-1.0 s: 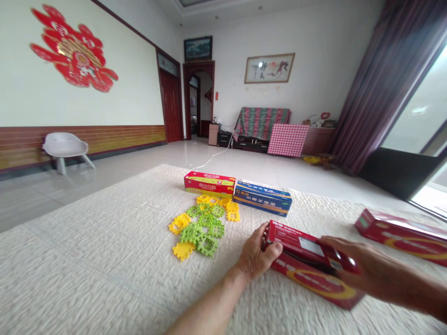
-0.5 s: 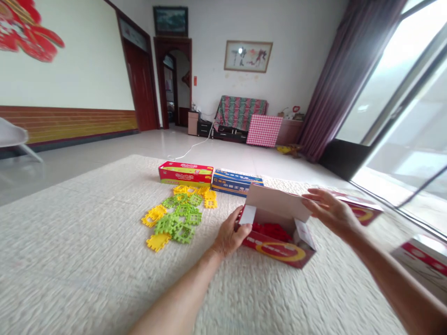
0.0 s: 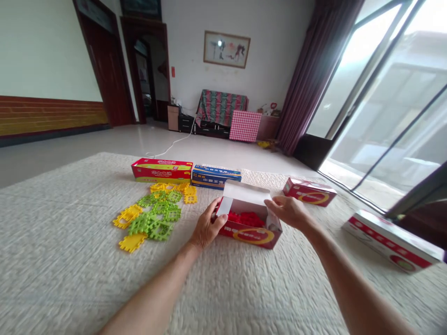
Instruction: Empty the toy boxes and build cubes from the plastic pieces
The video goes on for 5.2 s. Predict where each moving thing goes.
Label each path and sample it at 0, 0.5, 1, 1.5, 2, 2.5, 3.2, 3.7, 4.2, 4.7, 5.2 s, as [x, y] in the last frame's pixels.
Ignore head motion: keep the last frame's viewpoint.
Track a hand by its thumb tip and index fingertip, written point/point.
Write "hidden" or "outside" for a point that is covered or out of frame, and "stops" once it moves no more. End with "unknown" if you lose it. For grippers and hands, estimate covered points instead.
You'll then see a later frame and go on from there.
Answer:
dark red cardboard box: [247, 223] [248, 225] [244, 226] [240, 221] [234, 216] [231, 217] [224, 203] [226, 204] [230, 197] [233, 191] [236, 189]
bunch of red plastic pieces: [245, 220] [247, 221] [243, 223] [238, 219] [231, 219] [230, 220] [220, 211] [222, 211] [220, 212] [220, 231] [217, 266]
left hand: [224, 214]/[221, 198] [218, 208]/[219, 194] [211, 204]/[216, 194] [213, 204]/[211, 215] [205, 207]/[208, 189] [202, 212]/[210, 196] [194, 207]/[198, 188] [196, 209]/[202, 187] [194, 206]/[199, 188] [192, 203]/[198, 184] [192, 200]/[197, 182]
right hand: [266, 202]/[272, 212] [282, 218]/[284, 199] [273, 212]/[279, 234] [268, 221]/[272, 235] [265, 220]/[265, 203] [266, 221]/[256, 201] [252, 220]/[251, 200] [254, 220]/[254, 201] [254, 215]/[261, 202] [255, 213]/[263, 201] [257, 212]/[265, 199]

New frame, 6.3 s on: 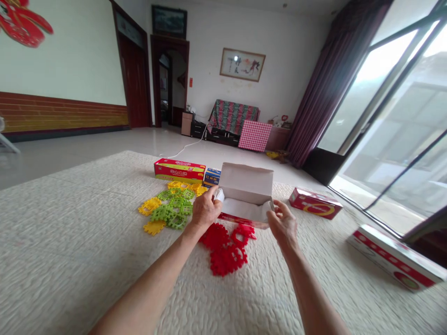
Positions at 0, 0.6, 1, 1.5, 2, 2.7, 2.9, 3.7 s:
dark red cardboard box: [244, 201] [279, 218] [286, 231] [265, 225] stops
left hand: [215, 199]/[218, 186] [246, 217]/[246, 202] [252, 224]/[252, 211] [231, 202]/[229, 198] [242, 209]/[245, 206] [238, 213]/[239, 200] [235, 211]/[239, 201] [237, 212]/[241, 203]
right hand: [270, 211]/[270, 202] [315, 218]/[311, 209] [320, 233]/[314, 225] [310, 222]/[305, 218] [294, 224]/[295, 213] [293, 231]/[287, 214] [289, 227]/[283, 217] [287, 227]/[282, 219]

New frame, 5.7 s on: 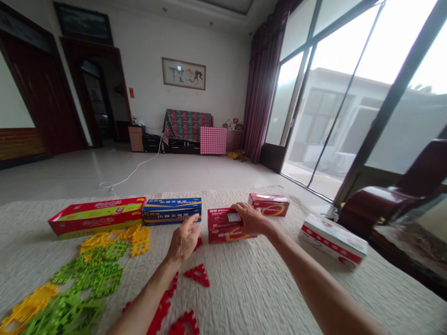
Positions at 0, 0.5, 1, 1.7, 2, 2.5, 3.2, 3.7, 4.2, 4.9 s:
dark red cardboard box: [230, 225] [230, 202] stops
blue cardboard box: [172, 210] [172, 210] [172, 210] [172, 210] [172, 210] [173, 207] [183, 207] [190, 271] [194, 284] [193, 284]
bunch of red plastic pieces: [168, 309] [168, 309] [168, 309] [164, 314] [146, 290] [120, 287] [113, 279] outside stops
left hand: [197, 225]/[199, 216] [172, 215]/[177, 210] [200, 257]/[205, 243] outside/[186, 323] [121, 309]/[142, 277] outside/[175, 315] outside/[156, 300] [145, 285]/[149, 260] [152, 306]/[165, 263] [149, 292]/[155, 262]
right hand: [238, 231]/[230, 213] [238, 204]/[227, 193] [207, 234]/[197, 231] [199, 267]/[195, 254] [157, 260]/[155, 248] [172, 219]/[170, 202] [182, 211]/[184, 196] [207, 283]/[196, 250] [219, 294]/[206, 267] [219, 270]/[219, 250]

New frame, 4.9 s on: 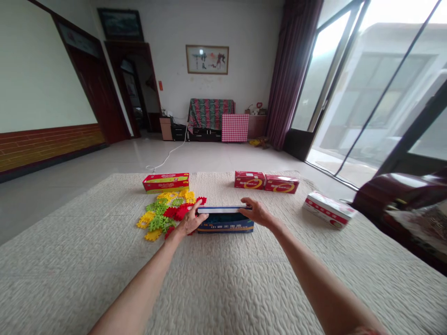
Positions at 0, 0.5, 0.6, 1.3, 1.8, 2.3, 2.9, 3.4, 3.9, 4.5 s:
blue cardboard box: [225, 220] [225, 219] [224, 219] [224, 218] [224, 219] [224, 218] [216, 206] [194, 190] [188, 192] [187, 190]
bunch of blue plastic pieces: hidden [225, 219] [224, 219] [225, 219] [227, 219] [224, 219] [215, 208] [191, 192] [186, 196] [186, 199]
left hand: [205, 214]/[204, 204] [200, 201]/[200, 209] [200, 203]/[200, 208] [202, 208]/[202, 206] [206, 213]/[205, 207] [196, 209]/[198, 208] [189, 203]/[192, 193] [169, 194]/[168, 183] [164, 194]/[158, 185] [162, 195]/[154, 184]
right hand: [241, 210]/[240, 202] [245, 207]/[250, 195] [243, 210]/[250, 196] [255, 207]/[253, 201] [250, 210]/[250, 206] [251, 213]/[246, 204] [243, 206]/[238, 196] [217, 199]/[216, 186] [212, 200]/[210, 190] [211, 199]/[209, 190]

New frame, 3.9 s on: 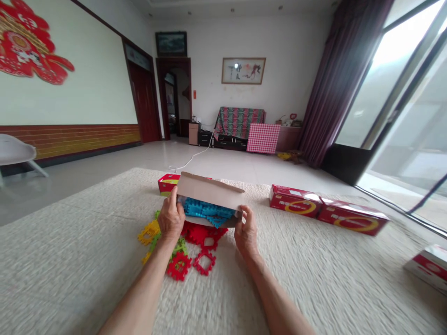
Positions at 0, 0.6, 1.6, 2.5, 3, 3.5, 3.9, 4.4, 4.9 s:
blue cardboard box: [209, 203] [207, 201] [200, 198] [252, 217] [285, 250] [283, 256] [283, 253] [286, 257] [282, 258]
bunch of blue plastic pieces: [208, 212] [208, 219] [206, 238] [202, 269] stops
left hand: [178, 202]/[173, 187] [176, 203]/[168, 186] [169, 200]/[159, 184] [220, 210]/[215, 199] [244, 234]/[237, 226] [233, 229]/[227, 216] [243, 238]/[239, 223] [243, 240]/[239, 221] [243, 238]/[243, 225]
right hand: [241, 223]/[240, 207] [241, 221]/[240, 207] [238, 217]/[236, 207] [296, 223]/[289, 212] [349, 263]/[349, 255] [341, 262]/[340, 252] [340, 265]/[336, 246] [341, 272]/[338, 242] unknown

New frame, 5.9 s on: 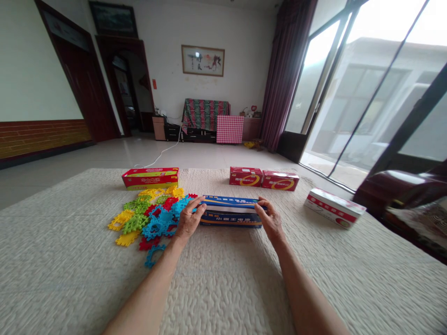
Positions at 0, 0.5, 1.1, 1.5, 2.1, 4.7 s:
blue cardboard box: [230, 211] [230, 212] [230, 212] [234, 200] [206, 175] [202, 176]
red and yellow cardboard box: [151, 178] [151, 178] [151, 178] [151, 178] [151, 178] [203, 212]
left hand: [204, 205]/[205, 200] [203, 205]/[205, 205] [201, 207]/[203, 206] [203, 196]/[207, 192] [191, 172]/[193, 170] [168, 215]/[165, 206]
right hand: [256, 206]/[257, 205] [260, 207]/[257, 207] [251, 218]/[250, 203] [254, 201]/[246, 188] [218, 176]/[215, 170] unknown

